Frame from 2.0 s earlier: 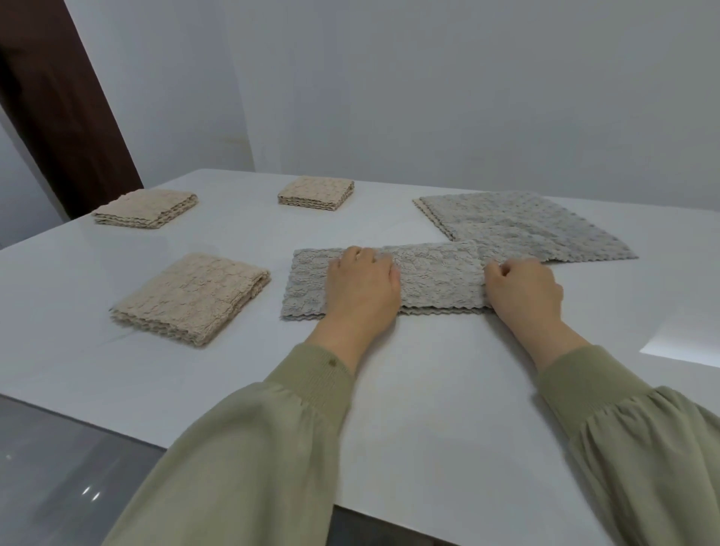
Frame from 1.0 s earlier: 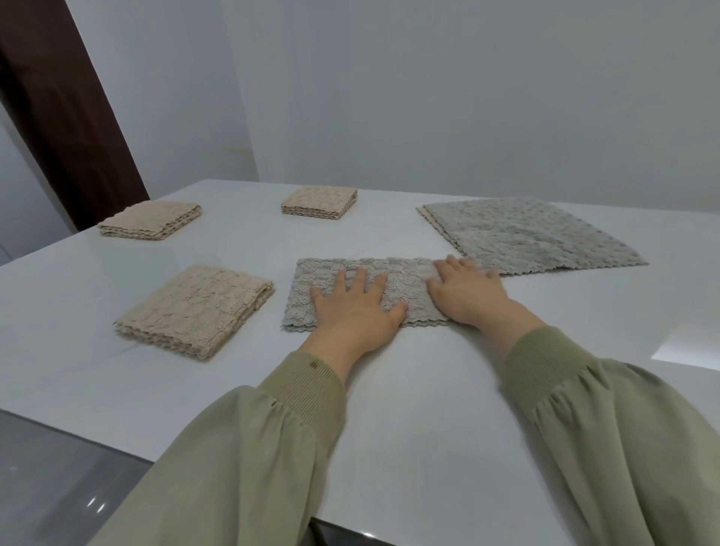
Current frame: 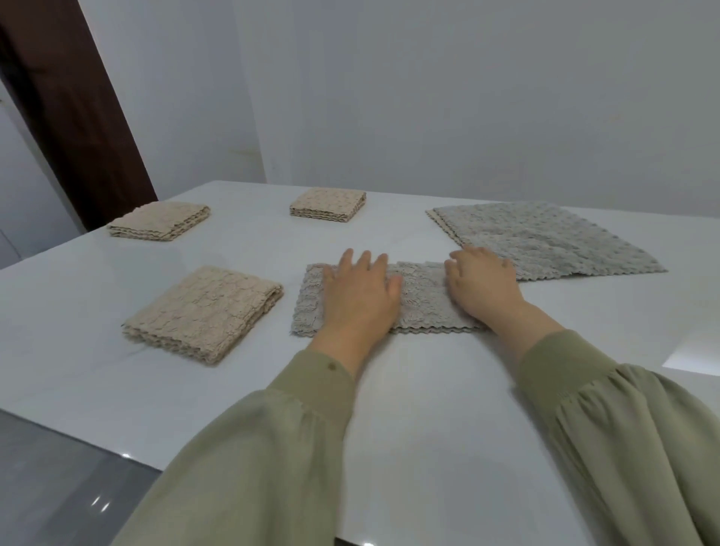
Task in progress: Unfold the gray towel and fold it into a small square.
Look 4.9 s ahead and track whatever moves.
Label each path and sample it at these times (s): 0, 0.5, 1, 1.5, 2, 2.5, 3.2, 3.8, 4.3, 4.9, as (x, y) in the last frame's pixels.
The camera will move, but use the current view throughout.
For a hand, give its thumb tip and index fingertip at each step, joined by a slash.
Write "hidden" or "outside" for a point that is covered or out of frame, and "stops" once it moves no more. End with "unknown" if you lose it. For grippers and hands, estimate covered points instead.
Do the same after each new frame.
gray textured towel: (409, 297) (411, 288) (421, 291) (409, 280) (410, 299) (428, 337) (416, 310) (427, 304) (433, 301) (428, 316)
left hand: (396, 267)/(382, 245) (445, 302)/(426, 269) (409, 264)/(410, 225) (394, 245)/(388, 255) (408, 241)/(399, 254) (393, 277)/(378, 245) (491, 395)/(466, 377) (489, 369)/(476, 366) (491, 353)/(473, 360) (498, 395)/(478, 388)
right hand: (453, 261)/(454, 266) (466, 269)/(474, 262) (440, 241)/(432, 232) (434, 279)/(446, 242) (458, 238)/(449, 244) (462, 257)/(462, 235) (464, 313)/(500, 341) (466, 305)/(483, 320) (470, 284)/(477, 289) (468, 305)/(480, 312)

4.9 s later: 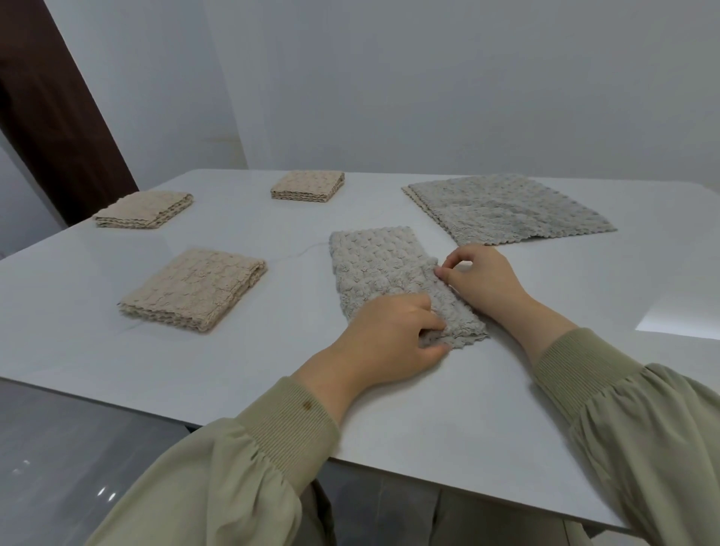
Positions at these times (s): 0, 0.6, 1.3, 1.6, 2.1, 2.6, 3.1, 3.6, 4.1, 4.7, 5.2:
gray textured towel: (396, 278) (392, 278) (399, 272) (400, 271) (378, 284) (373, 276) (366, 282) (369, 283) (378, 302) (381, 313) (379, 310)
left hand: (452, 337)/(440, 336) (368, 316)/(367, 325) (418, 300)/(390, 257) (420, 302)/(398, 264) (344, 321)/(348, 308) (333, 320)/(326, 320) (326, 295)/(322, 313) (319, 309)/(324, 273) (348, 260)/(339, 253) (341, 229)/(340, 231) (338, 236)/(339, 201)
right hand: (434, 268)/(445, 274) (427, 275)/(419, 275) (453, 233)/(455, 236) (456, 228)/(459, 229) (394, 281)/(397, 261) (365, 354)/(385, 335) (371, 306)/(377, 329) (385, 336)/(364, 296) (404, 252)/(408, 238) (405, 240)/(405, 217) (394, 226)/(396, 221)

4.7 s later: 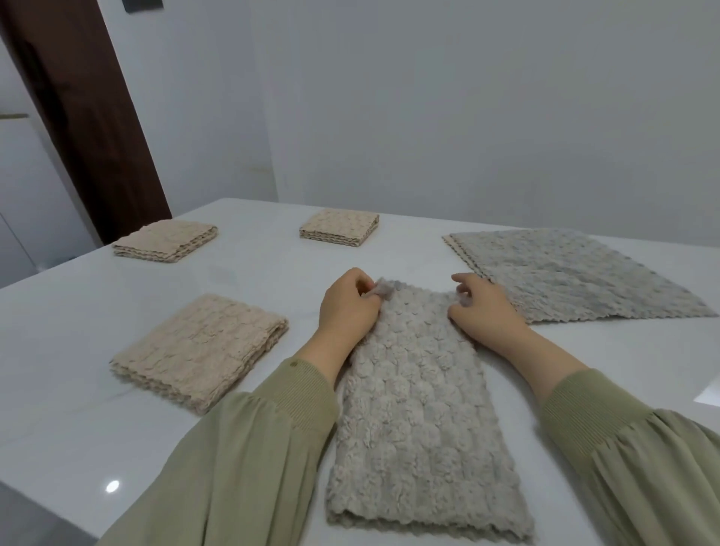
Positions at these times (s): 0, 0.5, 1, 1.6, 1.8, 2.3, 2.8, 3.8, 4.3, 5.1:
gray textured towel: (419, 394) (419, 395) (419, 395) (418, 393) (415, 386) (415, 385) (407, 346) (405, 348) (399, 351) (384, 352)
left hand: (378, 287)/(377, 291) (375, 297)/(380, 259) (373, 297)/(377, 261) (393, 272)/(398, 282) (377, 265)/(380, 266) (376, 273)/(376, 270) (345, 262)/(357, 254) (363, 373)/(374, 350) (360, 365)/(369, 361) (359, 305)/(345, 293)
right hand: (452, 306)/(451, 276) (442, 290)/(444, 284) (443, 288)/(455, 297) (455, 288)/(454, 273) (443, 272)/(451, 252) (432, 275)/(425, 263) (451, 260)/(433, 250) (463, 357)/(453, 360) (423, 282)/(413, 256) (382, 334)/(404, 299)

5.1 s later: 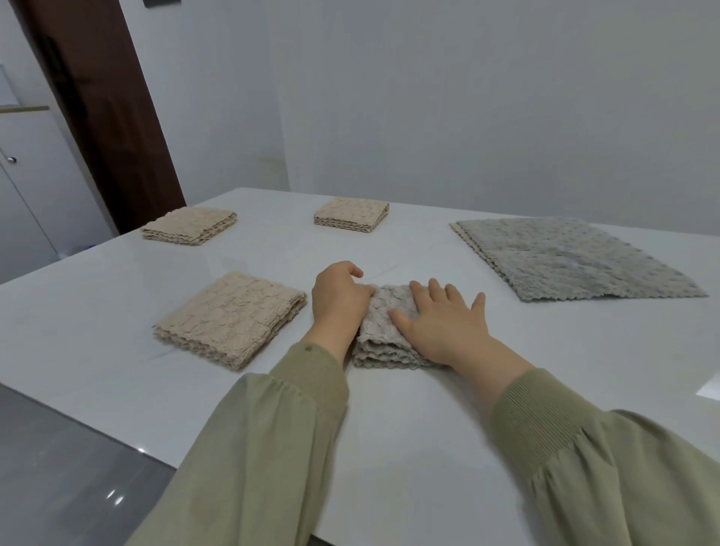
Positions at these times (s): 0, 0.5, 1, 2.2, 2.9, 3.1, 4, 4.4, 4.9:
gray textured towel: (394, 324) (408, 325) (414, 322) (409, 288) (394, 255) (394, 231) (578, 257) (610, 239) (606, 233)
gray textured towel: (565, 258) (565, 258) (565, 258) (565, 258) (543, 267) (503, 294) (383, 315) stops
beige textured towel: hidden hidden hidden (461, 202) (519, 196) (478, 220) (405, 284) stops
left hand: (371, 282)/(358, 272) (395, 308)/(392, 283) (397, 296)/(397, 264) (402, 239)/(397, 228) (378, 219)/(380, 233) (374, 198)/(379, 217) (564, 235)/(559, 244) (582, 220)/(557, 213) (584, 237)/(571, 224)
right hand: (393, 306)/(413, 277) (421, 302)/(421, 280) (432, 292)/(436, 255) (415, 237)/(424, 257) (496, 274)/(489, 276) (434, 310)/(433, 302) (610, 240)/(614, 260) (645, 223)/(654, 231) (622, 232)/(623, 218)

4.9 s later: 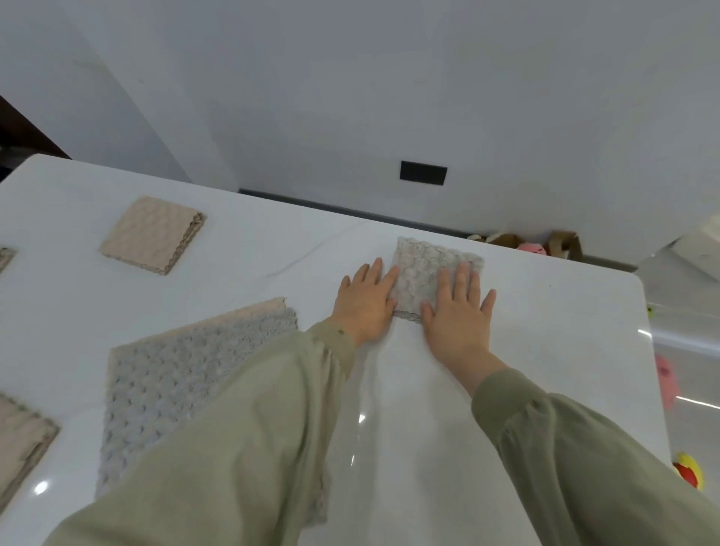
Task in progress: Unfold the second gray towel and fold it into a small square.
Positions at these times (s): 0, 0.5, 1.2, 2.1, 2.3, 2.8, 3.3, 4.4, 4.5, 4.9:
gray textured towel: (186, 377) (272, 425) (231, 425) (222, 441) (218, 438) (265, 451) (410, 541) (418, 454) (420, 461) (419, 482)
beige textured towel: (231, 315) (257, 305) (270, 315) (196, 361) stops
left hand: (392, 295)/(394, 263) (238, 398)/(234, 358) (147, 422)/(160, 405) (149, 363)/(124, 371) (153, 374)/(131, 382) (192, 487)/(205, 484) outside (305, 417)/(315, 418) (301, 430)/(313, 433) outside/(308, 545)
right hand: (427, 297)/(446, 265) (293, 385)/(309, 347) (231, 413)/(255, 372) (229, 365)/(229, 370) (197, 371)/(201, 381) (261, 462)/(268, 460) outside (510, 394)/(511, 411) (515, 406)/(514, 424) (533, 496)/(527, 509)

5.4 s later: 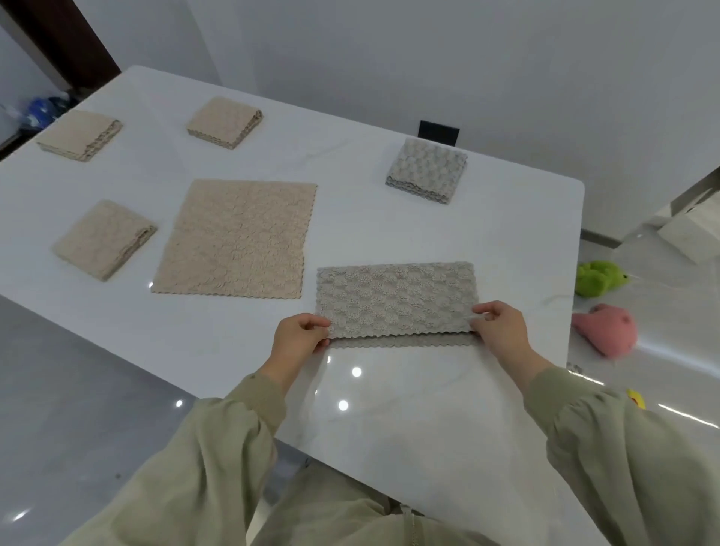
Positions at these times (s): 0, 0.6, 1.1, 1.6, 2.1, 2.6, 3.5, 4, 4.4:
gray textured towel: (397, 302) (397, 313) (395, 317) (398, 310) (400, 305) (400, 309) (397, 316) (391, 321) (398, 322)
left hand: (323, 333)/(328, 325) (322, 348)/(330, 345) (317, 350)/(330, 352) (322, 334)/(336, 333) (316, 289)/(326, 282) (317, 341)/(330, 334) (325, 344)/(323, 358) (378, 319)/(372, 293) (368, 310)/(353, 285)
right hand: (473, 323)/(472, 311) (476, 342)/(470, 333) (477, 342)/(473, 346) (481, 330)/(474, 327) (494, 285)/(483, 282) (486, 329)/(478, 326) (478, 335)/(476, 342) (397, 308)/(402, 279) (434, 290)/(448, 266)

